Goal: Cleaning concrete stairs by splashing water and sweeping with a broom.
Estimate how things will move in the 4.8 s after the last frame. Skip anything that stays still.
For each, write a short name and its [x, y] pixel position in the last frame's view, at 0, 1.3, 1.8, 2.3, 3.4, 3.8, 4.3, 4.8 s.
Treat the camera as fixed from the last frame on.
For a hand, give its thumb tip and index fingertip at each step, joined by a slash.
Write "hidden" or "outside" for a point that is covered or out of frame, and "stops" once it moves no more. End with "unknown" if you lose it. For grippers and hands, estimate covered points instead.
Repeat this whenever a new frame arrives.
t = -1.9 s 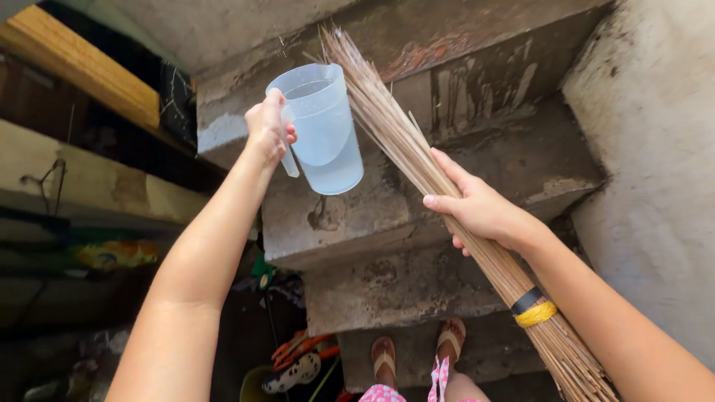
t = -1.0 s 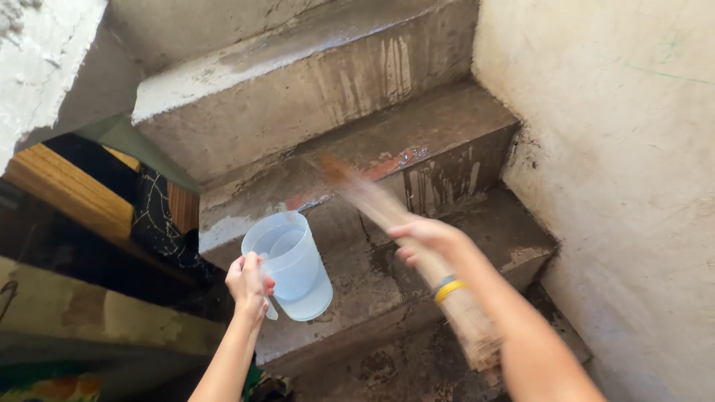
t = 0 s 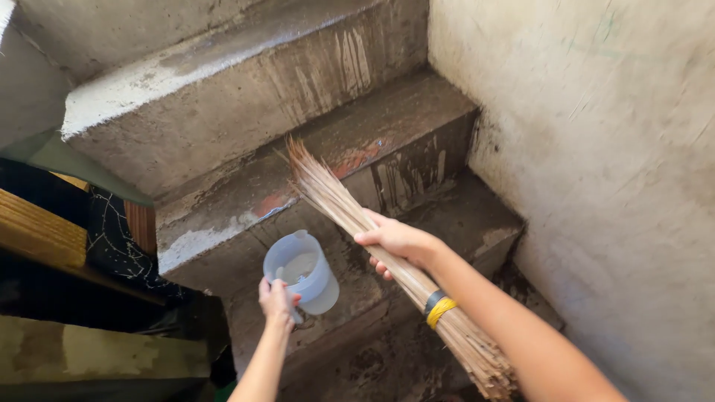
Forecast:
translucent plastic pitcher: [303, 274] [298, 299] stops
stick broom with yellow band: [399, 266] [275, 292] [265, 296] [286, 279] [366, 259] [373, 264] [373, 227] [412, 230]
left hand: [280, 282]/[278, 273] [204, 261]/[219, 261] [216, 261]/[227, 261] [217, 241]/[227, 242] [293, 208]/[296, 209] [306, 193]/[307, 194] [297, 172]/[295, 174] [308, 166]/[307, 169]
right hand: [356, 238]/[351, 217] [234, 287]/[247, 278] [231, 281]/[238, 271] [254, 262]/[257, 240] [337, 246]/[344, 241] [338, 238]/[345, 233] [333, 210]/[331, 205] [378, 208]/[378, 208]

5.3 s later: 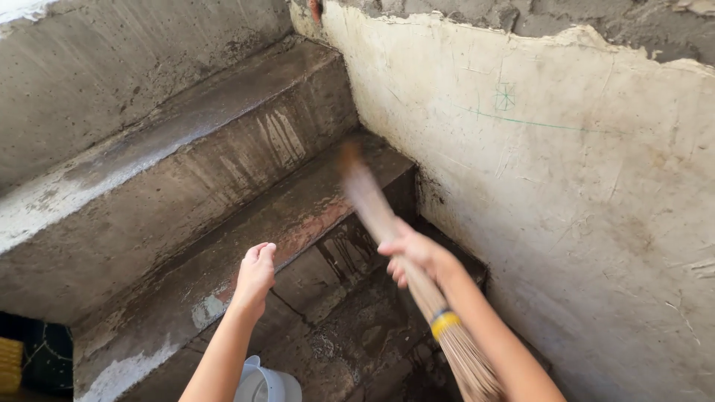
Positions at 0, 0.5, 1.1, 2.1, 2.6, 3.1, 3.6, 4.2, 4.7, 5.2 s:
stick broom with yellow band: [413, 272] [394, 280] [384, 309] [387, 261] [358, 267] [335, 265] [342, 275] [367, 292] [423, 286] [388, 269]
left hand: [272, 246]/[272, 246] [297, 235]/[295, 233] [305, 236]/[301, 236] [324, 224]/[311, 223] [315, 230]/[303, 227] [303, 233]/[300, 232] [294, 237]/[293, 238] [310, 240]/[308, 239] [317, 251]/[313, 251] [294, 256]/[285, 255]
right hand: [380, 251]/[384, 230] [360, 256]/[369, 231] [362, 295]/[359, 259] [362, 245]/[356, 228] [336, 239]/[339, 227] [328, 233]/[332, 218] [345, 245]/[364, 230] [367, 262]/[385, 247] [401, 259]/[406, 238] [370, 253]/[383, 236]

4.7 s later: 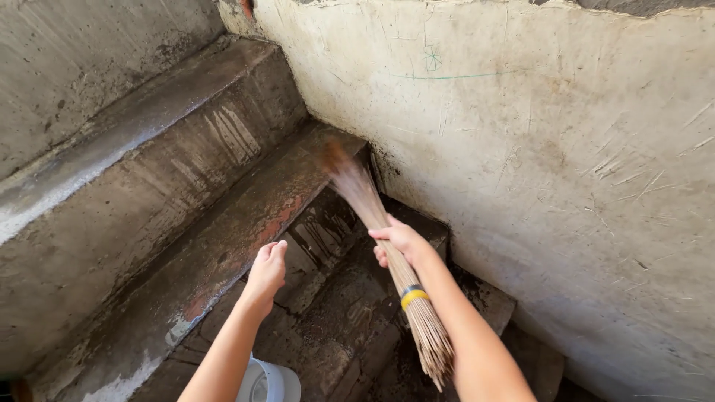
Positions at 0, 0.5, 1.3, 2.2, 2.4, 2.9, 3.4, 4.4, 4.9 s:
translucent plastic pitcher: [268, 384] [268, 384] [268, 384] [257, 395] [259, 391] [270, 373] [242, 328] [231, 247] outside
stick broom with yellow band: [392, 255] [358, 247] [368, 220] [331, 346] [340, 344] [353, 311] [420, 289] [410, 274] [336, 336]
left hand: [283, 242]/[281, 245] [262, 253]/[254, 256] [270, 242]/[259, 243] [242, 395]/outside [247, 391]/[245, 393] [233, 357]/[240, 359] [205, 259]/[213, 280] [163, 215]/[180, 233] outside/[103, 400]
right hand: [366, 233]/[369, 214] [337, 235]/[348, 218] [348, 202]/[353, 195] [318, 338]/[309, 298] [326, 338]/[318, 295] [347, 314]/[335, 272] [388, 287]/[380, 244] [407, 293]/[400, 254] [291, 342]/[282, 325]

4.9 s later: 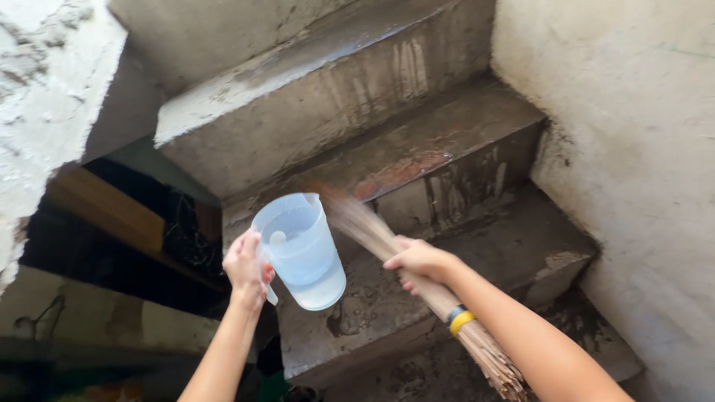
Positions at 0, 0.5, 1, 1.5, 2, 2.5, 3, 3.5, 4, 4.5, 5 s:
translucent plastic pitcher: [302, 251] [283, 305] [276, 301] [272, 270] [297, 254] [322, 215] [311, 185] [336, 151] [321, 117] [301, 95] [298, 93]
stick broom with yellow band: [425, 285] [384, 289] [413, 280] [359, 235] [402, 241] [431, 244] [482, 204] [464, 205] [406, 251] [439, 226] [483, 193]
left hand: [254, 233]/[260, 228] [243, 300]/[246, 288] [239, 292]/[243, 281] [230, 260]/[235, 249] [251, 238]/[256, 230] [273, 193]/[277, 194] [297, 147]/[293, 156] [331, 122]/[330, 135] [303, 109]/[303, 112] [271, 94]/[275, 96] [266, 90]/[271, 92]
right hand: [387, 266]/[384, 250] [347, 278]/[342, 258] [380, 266]/[382, 254] [335, 223]/[341, 224] [373, 224]/[372, 216] [398, 221]/[391, 206] [449, 181]/[458, 151] [446, 200]/[468, 185] [377, 237]/[383, 216] [409, 213]/[426, 198] [455, 167]/[474, 151]

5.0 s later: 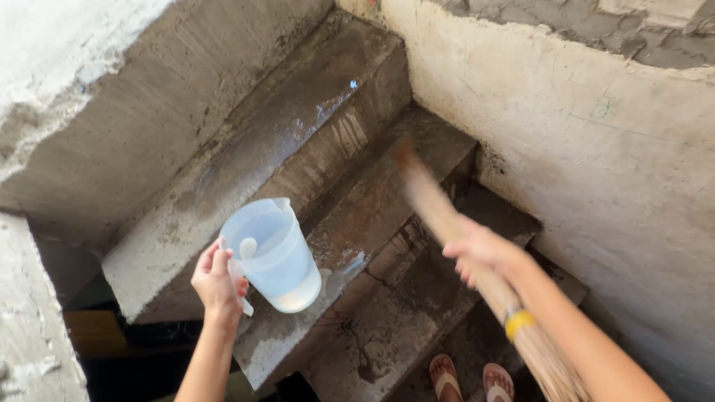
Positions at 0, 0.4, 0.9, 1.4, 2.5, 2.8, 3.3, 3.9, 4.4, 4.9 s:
translucent plastic pitcher: [274, 256] [304, 249] [333, 248] [323, 248] [337, 229] [345, 233] [343, 231] [352, 223] [387, 187] [395, 152]
stick broom with yellow band: [478, 266] [449, 263] [488, 301] [457, 288] [475, 247] [431, 232] [445, 238] [457, 246] [485, 246] [462, 246]
left hand: [223, 247]/[226, 240] [266, 238]/[265, 227] [296, 237]/[296, 224] [286, 237]/[284, 225] [303, 208]/[303, 202] [314, 210]/[312, 205] [314, 213]/[311, 202] [346, 198]/[326, 184] [400, 148]/[383, 152] [389, 133]/[372, 121]
right hand: [446, 252]/[449, 217] [427, 247]/[428, 231] [469, 285]/[479, 263] [434, 276]/[436, 249] [454, 223]/[461, 200] [419, 211]/[418, 200] [439, 214]/[444, 199] [453, 228]/[469, 213] [475, 258]/[491, 237] [470, 282]/[472, 256]

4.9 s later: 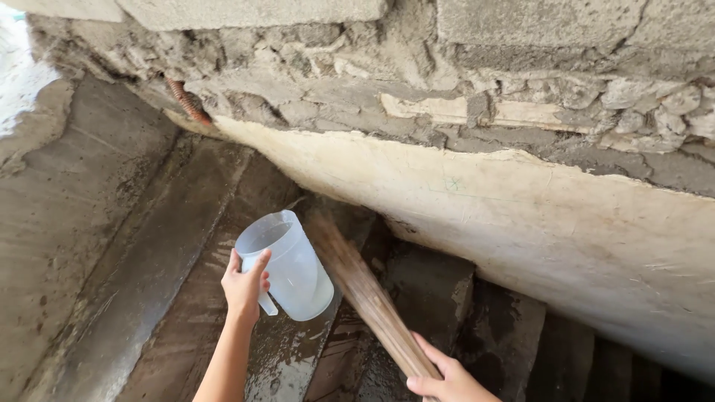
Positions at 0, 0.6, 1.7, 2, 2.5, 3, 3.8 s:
translucent plastic pitcher: [286, 265] [210, 377] outside outside [219, 401] [258, 352] [247, 345]
stick broom with yellow band: [393, 335] [422, 371] [463, 389] outside [400, 375] [397, 309] [393, 323]
left hand: [268, 253]/[251, 241] [126, 394]/[149, 379] outside outside outside [189, 367]/[204, 349] [219, 344]/[203, 311]
right hand: [412, 383]/[409, 337] [388, 366]/[388, 322] [424, 379]/[430, 338] outside [360, 369]/[349, 324] [368, 301]/[369, 272] [387, 346]/[396, 305]

